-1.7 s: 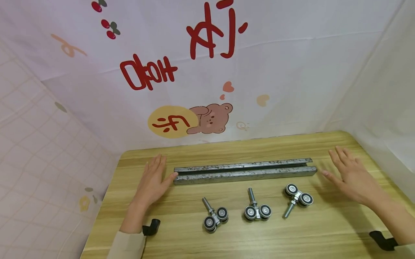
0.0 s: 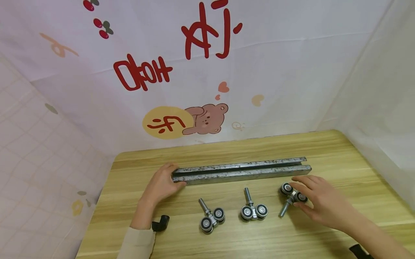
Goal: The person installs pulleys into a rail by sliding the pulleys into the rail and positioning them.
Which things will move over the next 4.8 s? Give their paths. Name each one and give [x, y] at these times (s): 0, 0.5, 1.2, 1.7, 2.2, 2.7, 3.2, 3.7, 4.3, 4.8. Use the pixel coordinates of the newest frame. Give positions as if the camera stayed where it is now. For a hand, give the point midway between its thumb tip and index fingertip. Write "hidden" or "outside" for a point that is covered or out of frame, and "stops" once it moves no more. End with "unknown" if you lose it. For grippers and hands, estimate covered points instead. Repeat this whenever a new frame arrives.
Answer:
four-wheel metal pulley with bolt: [292, 196] [292, 196] [292, 194] [292, 193] [293, 191] [293, 189] [296, 188] [302, 189] [307, 190] [311, 189]
right hand: [293, 195] [286, 208] [281, 214] [284, 214] [286, 208] [296, 199] [304, 191] [311, 186] [315, 185] [321, 184]

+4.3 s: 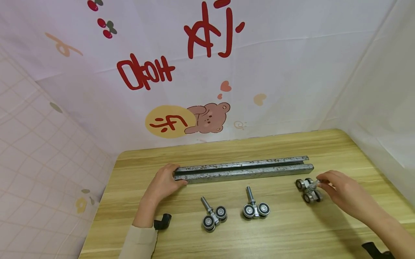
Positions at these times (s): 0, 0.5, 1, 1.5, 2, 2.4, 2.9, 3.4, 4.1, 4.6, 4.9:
four-wheel metal pulley with bolt: [309, 189] [314, 188] [316, 185] [318, 180] [320, 176] [321, 173] [322, 170] [324, 167] [325, 163] [324, 162] [321, 162]
right hand: [317, 184] [323, 183] [325, 180] [328, 173] [330, 168] [331, 165] [333, 162] [334, 158] [334, 153] stops

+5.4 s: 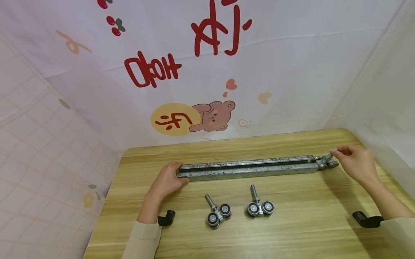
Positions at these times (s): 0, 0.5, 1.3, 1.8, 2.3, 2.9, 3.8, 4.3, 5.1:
four-wheel metal pulley with bolt: [325, 162] [323, 161] [318, 162] [315, 162] [311, 161] [305, 161] [297, 161] [294, 161] [285, 162]
right hand: [336, 151] [333, 152] [327, 154] [324, 155] [317, 155] [310, 154] [303, 155] [300, 155] [289, 155]

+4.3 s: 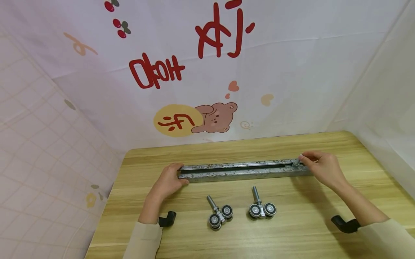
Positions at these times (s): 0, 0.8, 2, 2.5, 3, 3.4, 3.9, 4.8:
four-wheel metal pulley with bolt: [296, 163] [287, 163] [274, 164] [269, 165] [263, 165] [258, 166] [253, 166] [244, 166]
right hand: [302, 158] [292, 157] [278, 159] [272, 159] [267, 159] [261, 159] [255, 160] [245, 161]

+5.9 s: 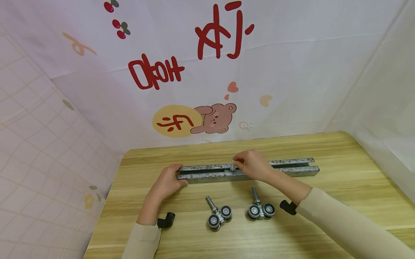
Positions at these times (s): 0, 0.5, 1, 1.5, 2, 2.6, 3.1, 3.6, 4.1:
four-wheel metal pulley with bolt: [233, 168] [227, 169] [221, 169] [213, 169] [206, 170] [200, 169] stops
right hand: [233, 163] [226, 164] [219, 164] [211, 164] [204, 165] [197, 165] [205, 159] [222, 169] [242, 183]

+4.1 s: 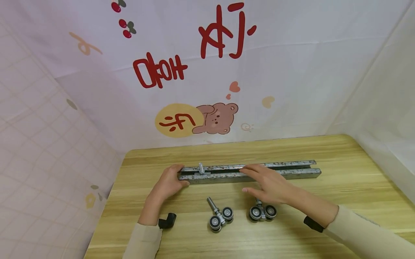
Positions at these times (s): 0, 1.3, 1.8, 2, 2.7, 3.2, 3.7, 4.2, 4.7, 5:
four-wheel metal pulley with bolt: [262, 209] [262, 204] [263, 205] [263, 206] [266, 208] [267, 209] [268, 210] [269, 210] [272, 210] [273, 208]
right hand: [242, 181] [253, 192] [253, 192] [253, 192] [255, 190] [256, 192] [262, 198] [268, 204] [275, 206] [279, 205]

